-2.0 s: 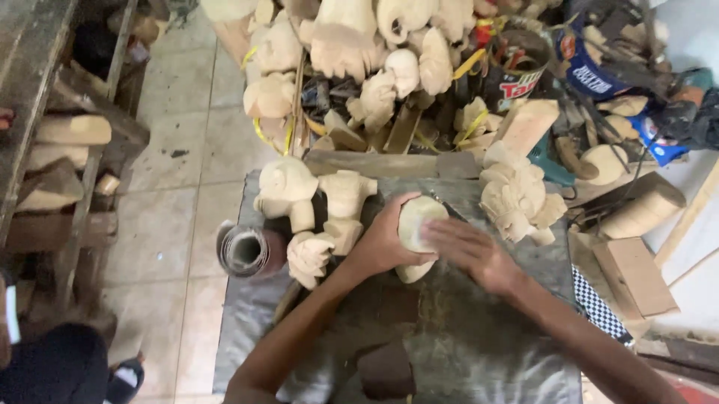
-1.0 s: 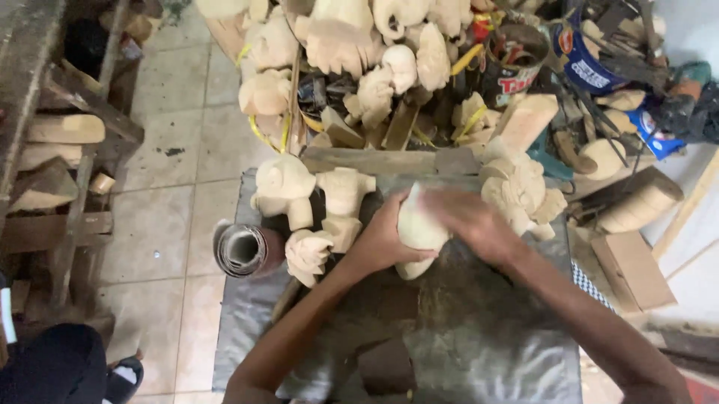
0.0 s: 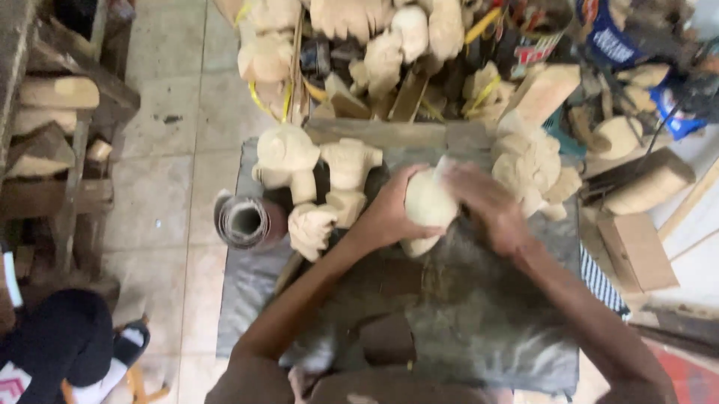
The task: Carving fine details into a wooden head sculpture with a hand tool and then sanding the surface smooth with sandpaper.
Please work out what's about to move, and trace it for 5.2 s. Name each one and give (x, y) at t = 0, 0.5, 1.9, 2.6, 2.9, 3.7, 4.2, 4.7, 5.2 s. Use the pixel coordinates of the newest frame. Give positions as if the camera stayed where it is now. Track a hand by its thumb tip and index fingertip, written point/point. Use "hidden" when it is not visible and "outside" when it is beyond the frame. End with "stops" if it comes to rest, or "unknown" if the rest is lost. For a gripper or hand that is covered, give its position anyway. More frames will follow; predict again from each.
small piece of sandpaper: (446, 171) (446, 173) (433, 191) (431, 167) (423, 179) (437, 202) (455, 178) (452, 164) (503, 174)
left hand: (442, 235)/(424, 163) (441, 235)/(424, 161) (447, 232)/(424, 163) (446, 235)/(414, 161) (447, 239)/(396, 147) (452, 234)/(404, 143) (449, 234)/(405, 147) (446, 233)/(408, 148) (450, 237)/(418, 154)
right hand: (438, 231)/(422, 217) (457, 202)/(442, 185) (448, 207)/(431, 195) (444, 191)/(427, 183) (440, 202)/(426, 196) (451, 224)/(438, 213) (460, 210)/(453, 189) (454, 205)/(443, 188) (527, 171)/(525, 158)

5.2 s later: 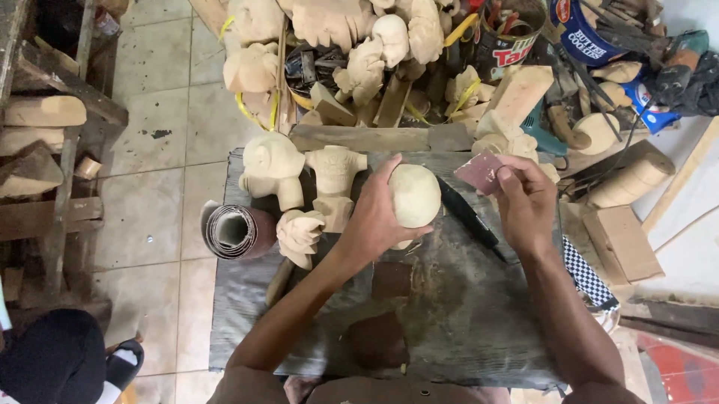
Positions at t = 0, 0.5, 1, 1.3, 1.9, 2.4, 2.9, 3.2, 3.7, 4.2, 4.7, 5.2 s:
small piece of sandpaper: (479, 172) (453, 175) (413, 167) (408, 169) (409, 175) (410, 178) (404, 197) (407, 188) (412, 185) (400, 198) stops
left hand: (432, 235)/(397, 157) (422, 238)/(411, 168) (420, 232)/(396, 162) (420, 229)/(396, 158) (420, 232)/(397, 159) (422, 234)/(399, 161) (419, 233)/(401, 161) (417, 232)/(398, 159) (420, 232)/(401, 160) (422, 233)/(401, 160) (419, 235)/(403, 157) (424, 231)/(402, 161)
right hand: (501, 168)/(499, 156) (473, 173)/(470, 169) (427, 189)/(417, 181) (409, 214)/(406, 201) (427, 208)/(412, 187) (431, 206)/(418, 196) (425, 221)/(413, 207) (416, 215)/(404, 204) (420, 207)/(409, 203) (412, 220)/(398, 213) stops

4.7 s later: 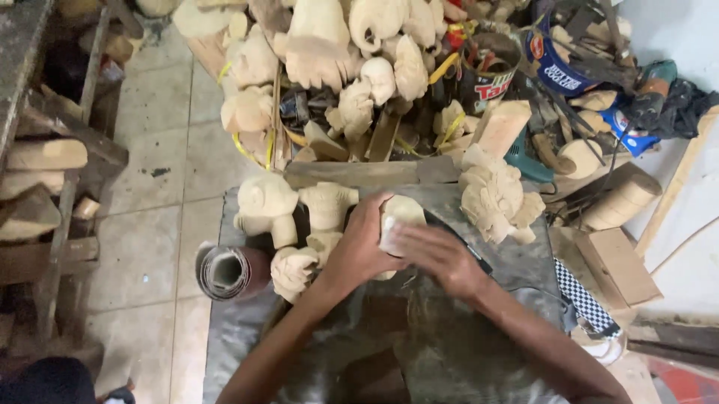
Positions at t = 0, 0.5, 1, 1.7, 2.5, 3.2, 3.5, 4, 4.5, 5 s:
small piece of sandpaper: (390, 233) (390, 231) (388, 230) (406, 210) (400, 213) (405, 215) (395, 225) (404, 217) (410, 208) (415, 203)
right hand: (403, 254)/(392, 248) (404, 255)/(392, 243) (404, 253)/(389, 243) (413, 241)/(406, 226) (420, 234)/(403, 226) (418, 282)/(400, 287) (405, 247)/(390, 235) (414, 241)/(399, 228) (428, 241)/(415, 233) (408, 245)/(393, 234)

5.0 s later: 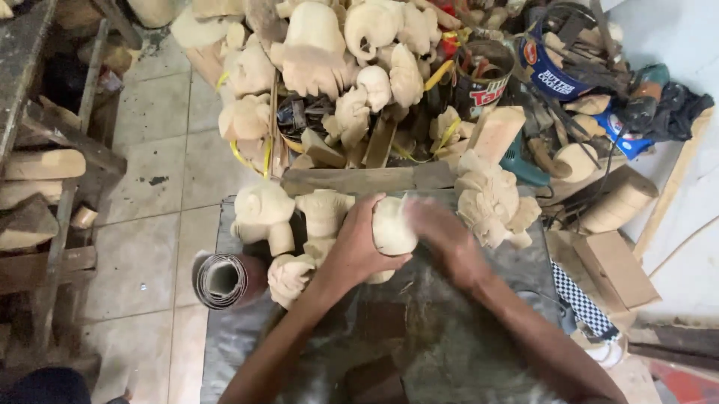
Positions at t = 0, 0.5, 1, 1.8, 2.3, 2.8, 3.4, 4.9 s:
round wooden head sculpture: (393, 230) (394, 233) (394, 229) (389, 229) (392, 230) (394, 232) (404, 242) (402, 250)
small piece of sandpaper: (409, 208) (410, 204) (410, 200) (402, 215) (410, 210) (401, 210) (429, 219) (405, 224)
left hand: (409, 260)/(381, 190) (409, 261)/(381, 195) (409, 258)/(381, 192) (409, 258)/(381, 191) (411, 256)/(383, 192) (412, 258)/(386, 192) (421, 276)/(390, 205) (423, 267)/(401, 215)
right hand: (403, 250)/(388, 239) (424, 228)/(414, 217) (422, 220)/(408, 207) (401, 265)/(387, 250) (410, 216)/(402, 203) (412, 235)/(399, 221) (450, 235)/(433, 219) (413, 248)/(408, 241)

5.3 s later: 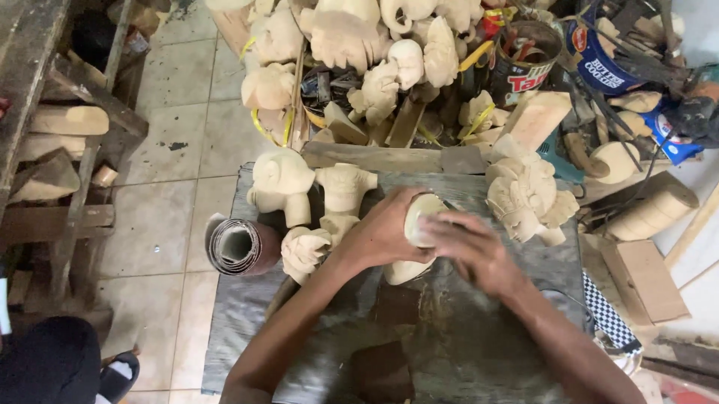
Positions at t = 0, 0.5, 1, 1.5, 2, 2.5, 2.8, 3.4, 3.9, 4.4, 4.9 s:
round wooden head sculpture: (419, 230) (418, 233) (416, 236) (421, 241) stops
small piece of sandpaper: (422, 227) (429, 224) (419, 231) (428, 220) (426, 214) (427, 211) (430, 213) (424, 232) (427, 211) (431, 208) (432, 207)
left hand: (439, 258)/(427, 194) (443, 257)/(428, 194) (438, 266)/(430, 200) (435, 269)/(428, 202) (430, 273)/(423, 204) (428, 275)/(422, 208) (427, 279)/(421, 207) stops
right hand: (434, 251)/(430, 248) (434, 244)/(428, 235) (428, 251)/(422, 240) (441, 236)/(435, 216) (451, 232)/(442, 215) (442, 232)/(431, 221) (438, 241)/(428, 229) (437, 256)/(428, 246) (440, 234)/(428, 223) (445, 229)/(434, 221) (441, 224)/(433, 213)

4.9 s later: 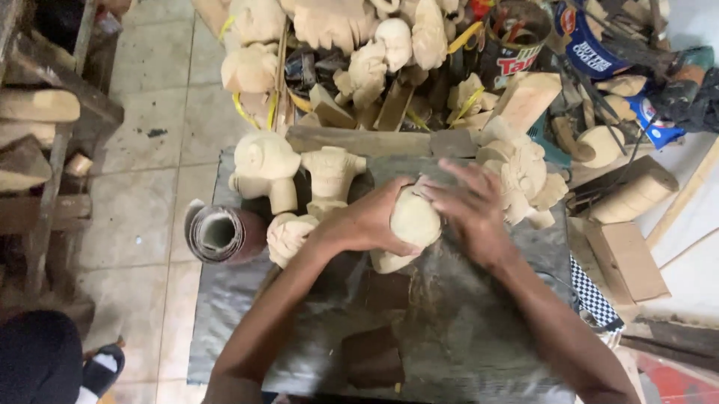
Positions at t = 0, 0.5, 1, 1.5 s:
right hand: (433, 204)/(425, 193) (428, 213)/(419, 207) (426, 220)/(417, 208) (428, 212)/(416, 204)

